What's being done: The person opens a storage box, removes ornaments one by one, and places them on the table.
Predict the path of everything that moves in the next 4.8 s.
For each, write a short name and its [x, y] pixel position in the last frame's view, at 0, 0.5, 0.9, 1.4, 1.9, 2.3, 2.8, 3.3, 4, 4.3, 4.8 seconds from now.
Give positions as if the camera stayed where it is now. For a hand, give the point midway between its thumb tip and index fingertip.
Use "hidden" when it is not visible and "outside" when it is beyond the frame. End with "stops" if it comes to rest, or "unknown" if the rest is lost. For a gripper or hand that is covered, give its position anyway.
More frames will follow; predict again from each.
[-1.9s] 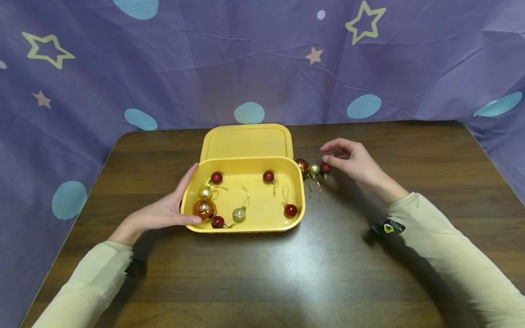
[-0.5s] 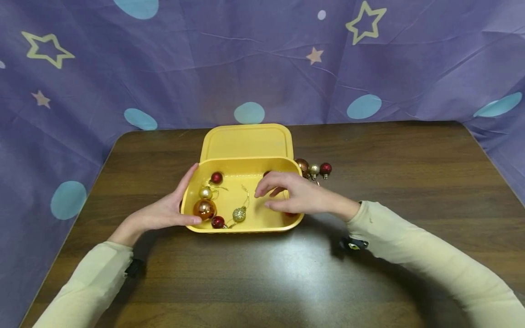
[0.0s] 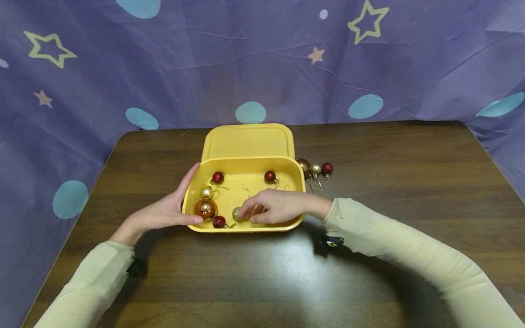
small shiny red ornament: [219, 221] [219, 221] [215, 223] [209, 223] [209, 223] [208, 222] [215, 222] [237, 205] [278, 180] [297, 172] [327, 165]
right hand: [239, 221] [224, 220] [215, 222] [211, 222] [211, 224] [206, 222] [211, 222] [232, 206] [272, 180] [292, 172] [321, 164]

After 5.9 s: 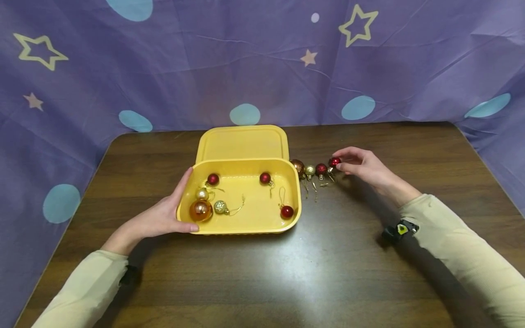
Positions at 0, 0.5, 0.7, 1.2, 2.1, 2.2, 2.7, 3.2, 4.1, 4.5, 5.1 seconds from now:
small shiny red ornament: [335, 163] [335, 168] [334, 168] [333, 168] [344, 175] [344, 175] [345, 183] [339, 174] [332, 169] stops
right hand: [329, 161] [329, 166] [329, 167] [328, 166] [330, 157] [333, 161] [337, 176] [331, 168] [325, 160] [316, 156] [281, 179]

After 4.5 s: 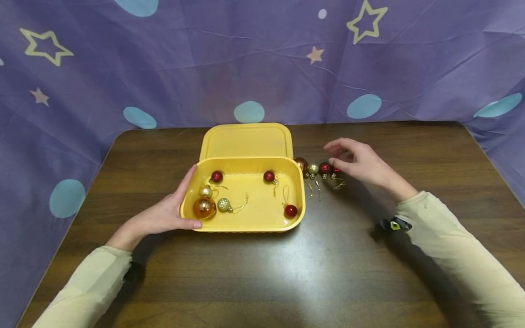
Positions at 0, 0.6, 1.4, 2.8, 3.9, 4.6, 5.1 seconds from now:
small shiny red ornament: [290, 210] [290, 210] hidden [268, 217] [292, 174] [327, 159] [348, 157]
right hand: [321, 154] [285, 178] [262, 206] [261, 219] [283, 178] [318, 157] [341, 155]

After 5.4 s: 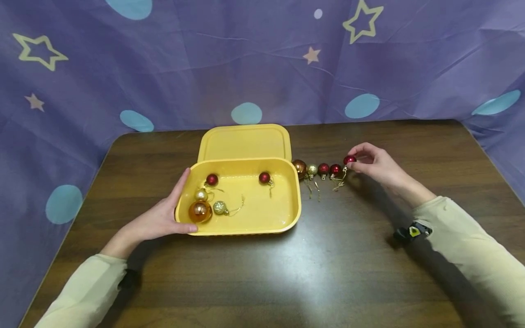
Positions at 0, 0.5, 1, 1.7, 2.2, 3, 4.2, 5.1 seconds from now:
right hand: [342, 160] [341, 166] [341, 168] [344, 163] [326, 160] [283, 177] [221, 208] [197, 210]

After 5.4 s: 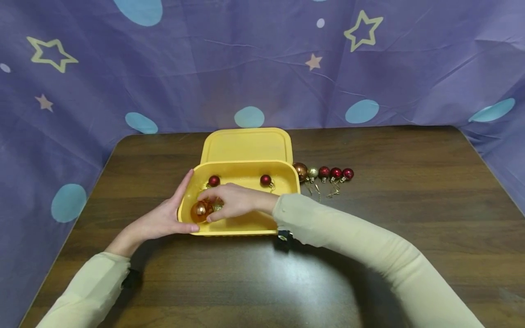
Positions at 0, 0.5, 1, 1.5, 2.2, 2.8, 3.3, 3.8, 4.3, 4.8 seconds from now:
large copper ornament: [201, 210] [202, 214] [215, 199] [234, 187] [282, 163] [321, 161] [343, 163] [362, 169] [364, 180] [361, 176]
right hand: [196, 212] [195, 212] [208, 198] [228, 186] [269, 167] [306, 163] [328, 163] [352, 168] [354, 179] [352, 175]

